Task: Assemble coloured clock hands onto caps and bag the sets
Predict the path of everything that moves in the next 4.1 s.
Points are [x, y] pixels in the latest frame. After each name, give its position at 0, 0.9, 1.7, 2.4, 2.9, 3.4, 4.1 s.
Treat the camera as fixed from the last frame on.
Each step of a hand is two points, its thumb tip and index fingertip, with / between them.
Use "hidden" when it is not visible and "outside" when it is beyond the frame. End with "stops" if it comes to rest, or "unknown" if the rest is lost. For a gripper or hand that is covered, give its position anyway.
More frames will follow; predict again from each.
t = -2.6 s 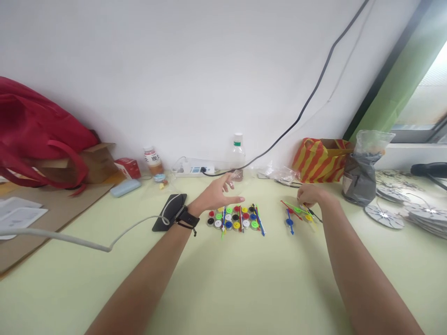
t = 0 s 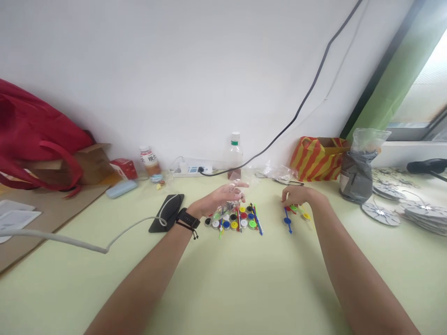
clear zip bag: [234, 200] [231, 204] [233, 205] [239, 234] [247, 186] [245, 187] [240, 193]
black and white clock hand sets: hidden [231, 205] [230, 208] [236, 234] [246, 195] [239, 193] [234, 192]
red and green clock hand sets: [292, 207] [263, 171] [240, 191] [241, 243] [255, 198] [249, 196] [245, 198]
left hand: [243, 197]/[251, 188] [244, 188]/[253, 191] [245, 192]/[253, 191] [250, 210]/[254, 198] [238, 179]/[242, 169] [254, 207]/[256, 192] [249, 202]/[246, 197]
right hand: [286, 208]/[285, 204] [264, 166]/[268, 165] [246, 179]/[244, 189] [259, 199]/[259, 199] [256, 174]/[254, 179] [254, 170]/[253, 173] [280, 214]/[279, 210]

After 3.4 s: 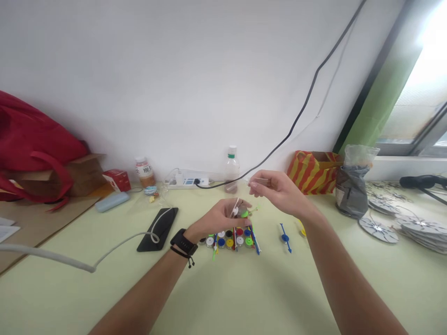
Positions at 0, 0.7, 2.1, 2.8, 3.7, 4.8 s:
clear zip bag: [242, 203] [238, 208] [238, 211] [238, 211] [232, 206] [236, 212]
black and white clock hand sets: [236, 210] [231, 208] [235, 212] [233, 212] [226, 207] [229, 214]
red and green clock hand sets: [246, 213] [242, 213] [244, 217] [240, 215] [234, 211] [236, 217]
blue clock hand set: [285, 237] [284, 238] [256, 178] [256, 190] [238, 206] [243, 215]
yellow clock hand set: [303, 232] [303, 232] [303, 232] [303, 232] [303, 232] [253, 188]
left hand: [252, 225]/[253, 208] [246, 219]/[243, 213] [253, 229]/[248, 215] [244, 224]/[240, 219] [241, 219]/[239, 210] [243, 225]/[240, 220]
right hand: [251, 186]/[250, 189] [279, 231]/[277, 226] [269, 174]/[268, 169] [268, 180]/[261, 177] [300, 218]/[303, 215] [257, 181]/[256, 182]

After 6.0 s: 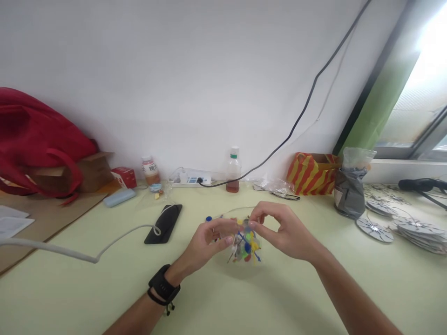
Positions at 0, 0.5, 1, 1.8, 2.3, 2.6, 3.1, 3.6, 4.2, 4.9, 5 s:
clear zip bag: [243, 241] [235, 259] [232, 258] [235, 265] [234, 259] [234, 260] [234, 255] [233, 263] [235, 260] [234, 271] [230, 274]
black and white clock hand sets: [235, 248] [226, 268] [223, 266] [227, 272] [224, 266] [225, 266] [225, 260] [223, 268] [225, 264] [226, 274] [222, 278]
red and green clock hand sets: [246, 254] [236, 276] [233, 273] [237, 278] [235, 272] [236, 273] [235, 267] [234, 274] [236, 269] [237, 282] [233, 285]
blue clock hand set: [248, 248] [241, 263] [238, 261] [242, 264] [239, 260] [239, 259] [239, 254] [239, 260] [239, 257] [241, 268] [239, 270]
yellow clock hand set: [253, 244] [248, 262] [244, 260] [248, 264] [247, 259] [246, 259] [246, 254] [246, 261] [246, 256] [248, 267] [245, 270]
left hand: [234, 239]/[239, 224] [231, 234]/[232, 230] [219, 223]/[224, 225] [230, 233]/[228, 230] [227, 232]/[228, 228] [229, 233]/[229, 228] [228, 233]/[229, 226] [230, 237]/[231, 229] [228, 235]/[229, 231] [233, 241]/[234, 243] [233, 243]/[232, 248]
right hand: [252, 224]/[253, 229] [243, 234]/[242, 232] [251, 226]/[244, 231] [240, 234]/[239, 234] [246, 230]/[240, 230] [242, 233]/[240, 228] [244, 231]/[240, 227] [241, 234]/[238, 234] [244, 235]/[240, 233] [237, 243]/[237, 246] [237, 248]/[236, 250]

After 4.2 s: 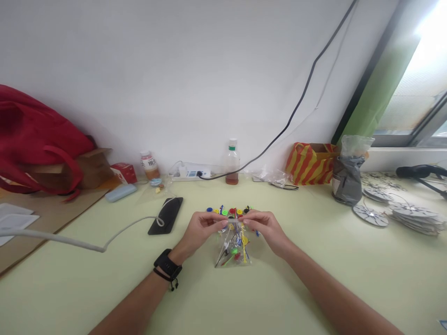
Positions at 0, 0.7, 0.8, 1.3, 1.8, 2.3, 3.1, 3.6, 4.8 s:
clear zip bag: [234, 245] [234, 256] [231, 258] [263, 212] [286, 197] stops
black and white clock hand sets: [226, 250] [226, 259] [223, 262] [255, 216] hidden hidden hidden hidden hidden
red and green clock hand sets: [236, 254] [237, 266] [233, 269] [263, 219] hidden hidden hidden hidden hidden
blue clock hand set: [239, 243] [241, 253] [238, 255] hidden hidden hidden hidden hidden hidden
yellow clock hand set: [245, 241] [246, 251] [244, 254] [275, 213] hidden hidden hidden hidden hidden
green cap: hidden hidden hidden [249, 226] [249, 226] [249, 226] [248, 237] [247, 245] [232, 222]
green clock hand: hidden hidden hidden hidden hidden hidden [255, 220] [258, 218] [239, 223]
left hand: [228, 224]/[228, 221] [232, 229]/[233, 231] [233, 231]/[232, 235] [225, 215]/[222, 220] [228, 224]/[229, 226] [238, 242]/[246, 228] [247, 254]/[255, 237] [245, 248]/[253, 244] [237, 227]/[238, 218]
right hand: [243, 222]/[239, 222] [236, 231]/[236, 234] [236, 234]/[235, 237] [276, 197]/[274, 198] [278, 207]/[278, 207] [256, 224]/[256, 227] [259, 217]/[256, 219] [261, 211]/[260, 214] [242, 222]/[235, 219]

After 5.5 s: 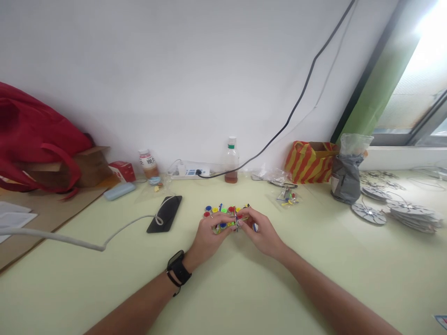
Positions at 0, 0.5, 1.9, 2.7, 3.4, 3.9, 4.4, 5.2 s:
green cap: [231, 224] [235, 225] [236, 221] [269, 208] [270, 204] stops
green clock hand: [236, 222] [238, 223] [235, 220] [267, 207] [271, 204] stops
white cap: [240, 224] [240, 224] [240, 224] [240, 224] [241, 239] [243, 237] [237, 235] [230, 218]
white clock hand: hidden hidden hidden hidden hidden hidden [260, 213] [251, 209]
left hand: [235, 227]/[237, 222] [237, 229]/[237, 225] [237, 227]/[232, 220] [237, 236]/[243, 221] [240, 243]/[245, 241] [242, 241]/[247, 237] [238, 235]/[249, 227] [235, 224]/[236, 215]
right hand: [240, 222]/[236, 217] [239, 221]/[237, 217] [236, 224]/[238, 226] [273, 207]/[271, 212] [257, 219]/[253, 220] [260, 219]/[256, 221] [260, 217]/[259, 219] [250, 210]/[250, 211]

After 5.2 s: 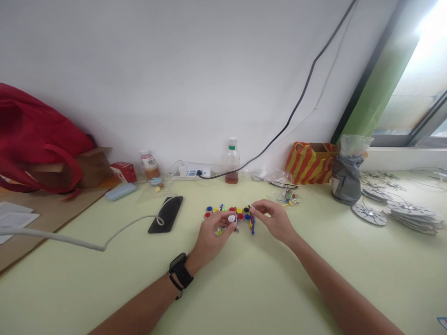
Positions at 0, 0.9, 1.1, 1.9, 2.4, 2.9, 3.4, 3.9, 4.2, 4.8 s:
white cap: [231, 219] [234, 224] [236, 226] [235, 226] [237, 225] [237, 221] [238, 222] [240, 221] [273, 191] hidden
white clock hand: [251, 209] [238, 224] [241, 224] [235, 226] [238, 224] [238, 222] [240, 225] [242, 219] [271, 187] [266, 204]
left hand: [236, 224]/[236, 215] [238, 229]/[240, 223] [239, 230]/[240, 228] [238, 228]/[239, 227] [238, 226]/[240, 224] [237, 224]/[235, 217] [238, 227]/[234, 221] [241, 231]/[239, 220] [241, 236]/[243, 228] [244, 247]/[247, 231]
right hand: [251, 210]/[251, 211] [241, 227]/[238, 222] [242, 226]/[238, 217] [240, 225]/[236, 223] [243, 221]/[240, 219] [247, 217]/[243, 202] [243, 218]/[250, 230] [244, 217]/[244, 220] [273, 195]/[272, 195] [272, 209]/[270, 210]

